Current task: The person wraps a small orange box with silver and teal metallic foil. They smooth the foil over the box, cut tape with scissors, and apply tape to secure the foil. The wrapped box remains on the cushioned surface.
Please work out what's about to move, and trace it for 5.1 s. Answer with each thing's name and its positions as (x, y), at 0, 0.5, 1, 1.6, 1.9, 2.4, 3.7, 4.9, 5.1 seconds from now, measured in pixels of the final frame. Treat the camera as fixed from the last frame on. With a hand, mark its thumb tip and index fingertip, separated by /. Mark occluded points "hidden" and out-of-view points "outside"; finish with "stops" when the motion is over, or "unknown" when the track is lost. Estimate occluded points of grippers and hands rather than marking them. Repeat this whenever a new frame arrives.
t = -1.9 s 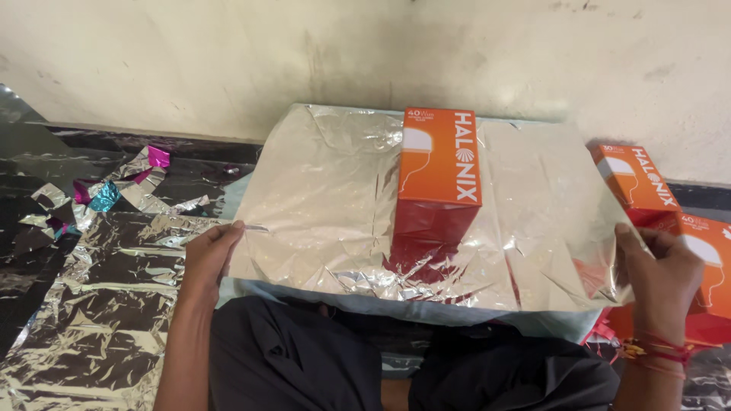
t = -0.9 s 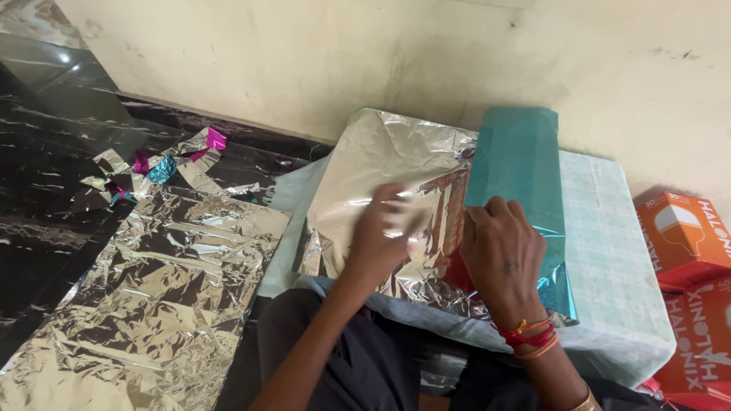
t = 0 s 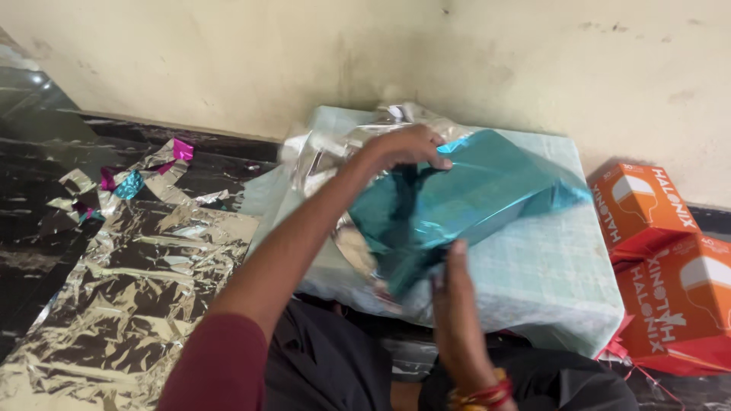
left hand: (445, 168)/(440, 157) (435, 177)/(435, 170) (420, 173)/(416, 168) (419, 161)/(407, 159) (418, 156)/(400, 155) (415, 158)/(405, 157) (387, 168)/(360, 166) (427, 246)/(453, 144) (425, 248)/(452, 145)
right hand: (458, 248)/(448, 238) (484, 263)/(469, 259) (482, 176)/(480, 170) (479, 165)/(487, 164) (475, 158)/(482, 161) (474, 157)/(479, 164) (494, 164)/(504, 188) (499, 184)/(487, 199) (499, 189)/(491, 202)

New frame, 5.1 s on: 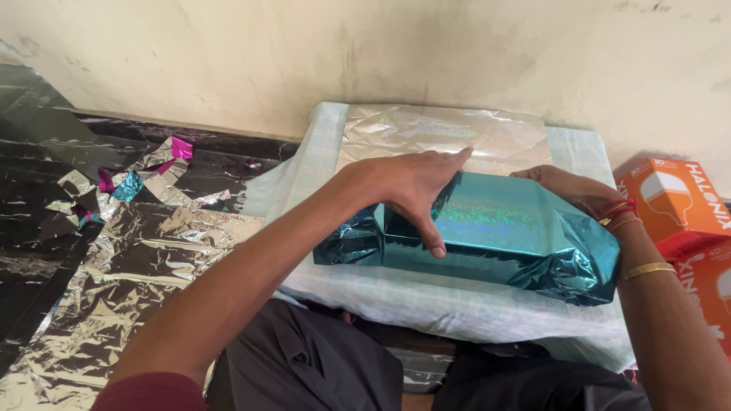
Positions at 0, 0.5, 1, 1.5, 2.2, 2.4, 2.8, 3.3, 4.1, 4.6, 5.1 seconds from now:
silver and teal foil sheet: (468, 211) (465, 210) (461, 208) (447, 207) (450, 209) (450, 210) (455, 212) (453, 209) (463, 210) (467, 127) (506, 88)
left hand: (435, 258)/(466, 144) (436, 259)/(464, 147) (427, 239)/(447, 145) (372, 142)/(366, 132) (423, 189)/(432, 147) (418, 185)/(423, 149) (418, 255)/(433, 146) (414, 257)/(428, 139) (404, 259)/(418, 148) (413, 119)/(473, 26) (426, 65)/(494, 20)
right hand: (516, 190)/(507, 202) (507, 255)/(498, 170) (497, 266)/(488, 163) (494, 265)/(479, 164) (493, 263)/(482, 166) (492, 264)/(479, 166) (494, 266)/(479, 168) (495, 264)/(488, 165) (518, 271)/(519, 176) (547, 141)/(544, 50) (602, 163)/(688, 63)

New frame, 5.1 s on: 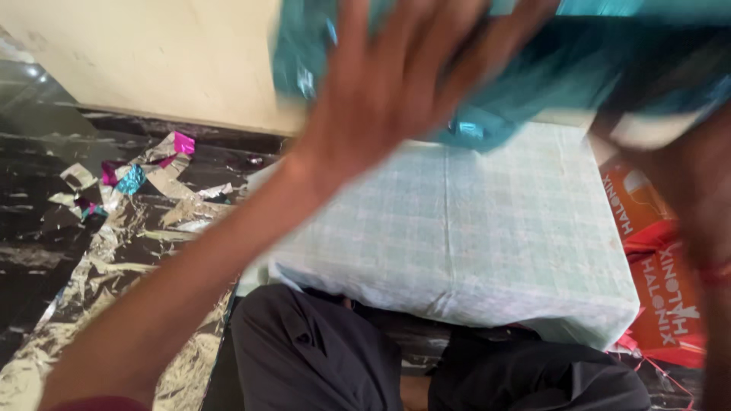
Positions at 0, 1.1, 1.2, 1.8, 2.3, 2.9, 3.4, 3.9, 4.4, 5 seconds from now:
orange Halonix bulb box: hidden (458, 150) (459, 149) (460, 150) (462, 151) (461, 154) (469, 152) (490, 154) (439, 155) (447, 149)
silver and teal foil sheet: (503, 74) (449, 116) (448, 115) (450, 115) (454, 116) (451, 122) (464, 121) (451, 119) (457, 131) (468, 129)
left hand: (428, 52)/(493, 5) (425, 249)/(426, 175) (431, 252)/(425, 177) (436, 245)/(423, 177) (409, 221)/(377, 166) (517, 259)/(496, 189) (517, 248)/(492, 180) (496, 106)/(511, 89) (486, 107)/(523, 118) (502, 101)/(538, 119)
right hand: (591, 148)/(669, 50) (485, 241)/(511, 185) (484, 236)/(513, 183) (484, 233)/(513, 188) (482, 235)/(514, 192) (483, 238)/(512, 192) (483, 234)/(519, 191) (481, 228)/(524, 188) (513, 224)/(548, 190) outside

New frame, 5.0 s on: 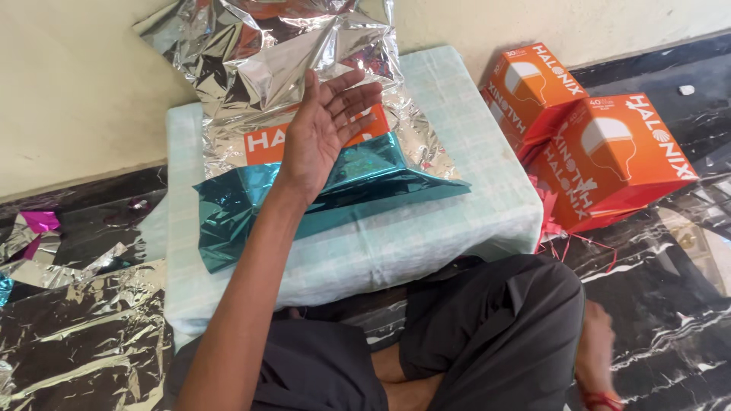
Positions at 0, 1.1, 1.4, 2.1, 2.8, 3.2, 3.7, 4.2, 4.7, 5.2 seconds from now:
roll of clear tape: hidden (576, 178) (423, 100) (369, 104) (349, 69) (349, 78) (360, 105) (364, 121) (354, 133) (355, 132)
black-handled scissors: hidden (601, 201) (460, 98) (399, 109) (387, 41) (379, 31) (404, 32) (384, 47) (394, 27) (400, 6)
left hand: (305, 74)/(361, 76) (364, 110)/(378, 108) (381, 129)/(383, 110) (353, 119)/(346, 74) (327, 99)/(325, 76) (336, 105)/(324, 57) (341, 102)/(343, 78) (349, 109)/(353, 83) (345, 107)/(372, 103) (365, 133)/(376, 88)
right hand: (578, 304)/(586, 305) (627, 210)/(611, 196) (448, 120)/(438, 109) (397, 133)/(393, 106) (367, 73)/(377, 53) (383, 63)/(383, 52) (371, 25)/(364, 35) (361, 77)/(360, 76) (346, 27)/(347, 36) outside

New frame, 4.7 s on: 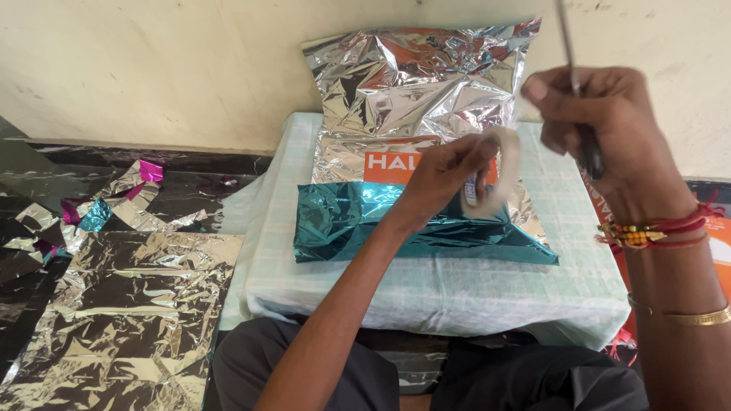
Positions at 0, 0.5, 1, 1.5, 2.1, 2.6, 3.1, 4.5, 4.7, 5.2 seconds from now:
orange Halonix bulb box: (400, 168) (405, 166) (399, 159) (413, 173) (438, 186) stops
roll of clear tape: (490, 174) (498, 174) (536, 193) (550, 246) (564, 330) (590, 325) (606, 343) (636, 361) (617, 356) (606, 343)
black-handled scissors: (578, 97) (613, 86) (694, 99) (678, 186) (685, 288) (700, 319) (662, 386) (605, 401) (625, 392) (605, 409)
left hand: (488, 149)/(506, 151) (496, 177)/(514, 140) (469, 115)/(495, 99) (538, 160)/(566, 138) (614, 312)/(595, 229) (641, 306)/(638, 292) (694, 298)/(701, 283) (718, 252)/(715, 245) (691, 246)/(699, 236) (632, 270)/(691, 246)
right hand: (532, 86)/(524, 93) (560, 59)/(557, 66) (620, 73)/(622, 78) (620, 172)/(615, 168) (633, 271)/(630, 263) (652, 295)/(652, 285) (639, 375)/(621, 353) (642, 385)/(615, 353) outside/(635, 391) outside

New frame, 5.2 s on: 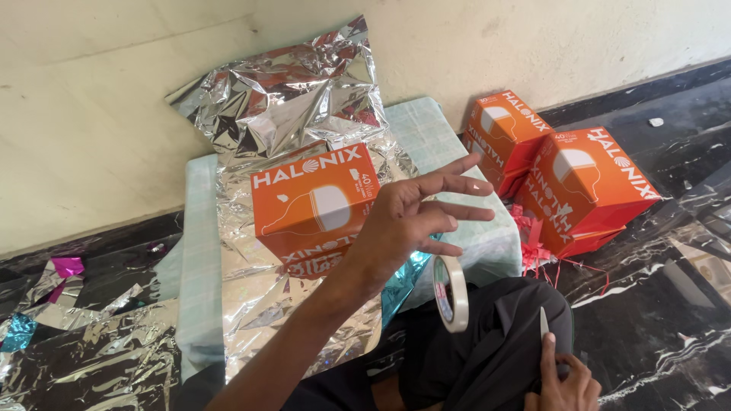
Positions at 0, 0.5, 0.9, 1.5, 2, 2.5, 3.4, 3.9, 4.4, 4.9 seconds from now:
roll of clear tape: (450, 292) (432, 270) (431, 289) (436, 298) (434, 295) (439, 293) (444, 288) (458, 281) (465, 278) (457, 274)
black-handled scissors: (546, 337) (548, 360) (556, 354) (523, 302) (517, 291) (523, 290) (488, 206) (481, 212) (472, 220) (472, 220)
left hand: (448, 224)/(483, 188) (465, 209)/(478, 196) (468, 209)/(482, 195) (474, 210)/(489, 193) (476, 213)/(491, 196) (482, 208)/(496, 196) (470, 193)/(482, 185) (482, 190)/(500, 182) (493, 185)/(508, 176) (490, 196)/(502, 190)
right hand: (545, 390)/(547, 340) (548, 395)/(553, 351) (568, 373)/(560, 348) (550, 340)/(521, 278) (544, 324)/(522, 273) (552, 314)/(529, 270) (484, 215)/(496, 194) (483, 200)/(491, 202) (497, 275)/(484, 257) (474, 284)/(461, 291)

